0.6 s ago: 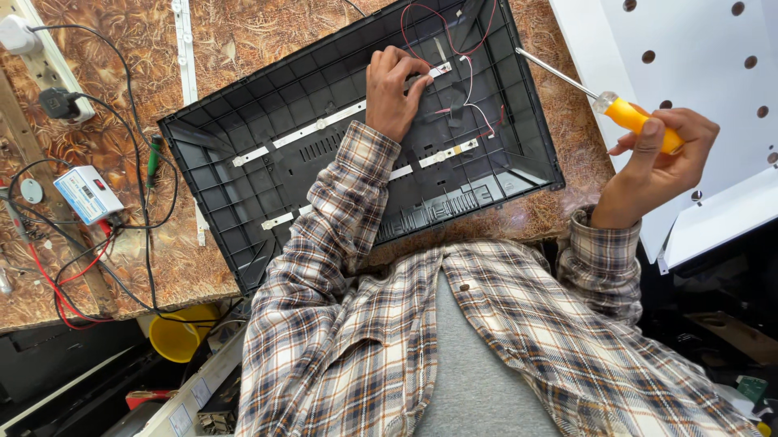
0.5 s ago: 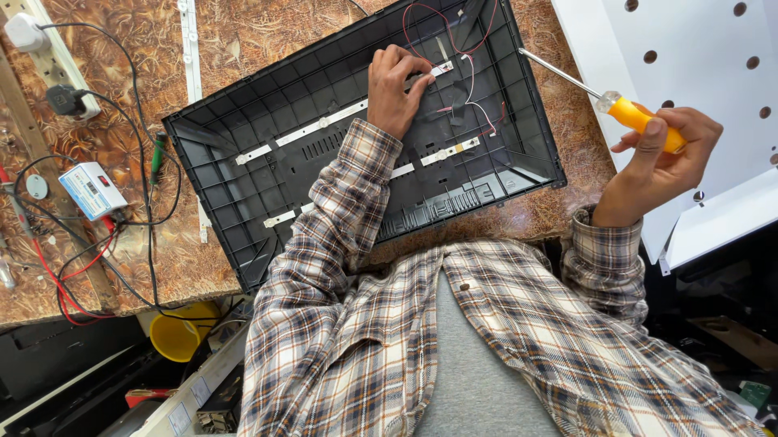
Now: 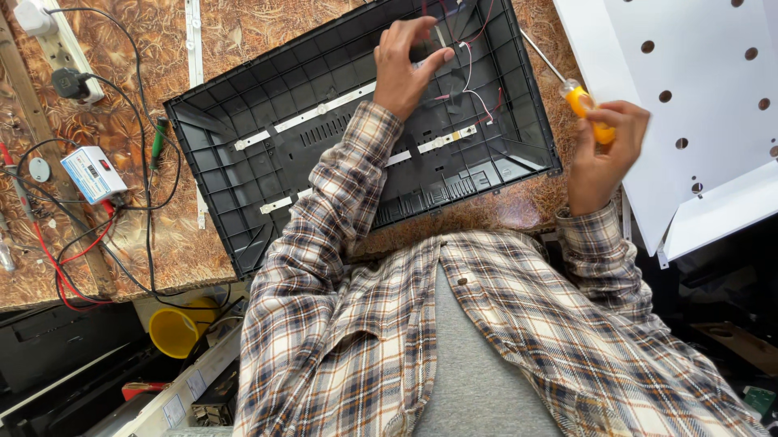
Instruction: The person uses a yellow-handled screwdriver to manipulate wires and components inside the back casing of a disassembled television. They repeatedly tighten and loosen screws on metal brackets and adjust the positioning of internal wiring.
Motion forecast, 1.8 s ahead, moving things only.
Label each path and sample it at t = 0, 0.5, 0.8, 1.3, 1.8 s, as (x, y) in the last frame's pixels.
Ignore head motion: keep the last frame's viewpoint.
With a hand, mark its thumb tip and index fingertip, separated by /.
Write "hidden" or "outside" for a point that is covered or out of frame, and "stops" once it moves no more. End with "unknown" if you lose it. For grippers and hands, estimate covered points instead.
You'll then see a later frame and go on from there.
yellow-handled screwdriver: (575, 95) (581, 139) hidden hidden hidden
thin red and black wire with connector: (447, 30) (413, 62) (373, 100) (276, 128) (281, 148)
left hand: (449, 47)/(434, 29) (423, 48)/(416, 42) (355, 85)/(376, 78) (211, 126)/(283, 99) (188, 142)/(251, 125)
right hand: (586, 115)/(590, 113) (561, 115)/(557, 114) (479, 133)/(480, 119) (441, 180)/(436, 165) (451, 164)/(446, 146)

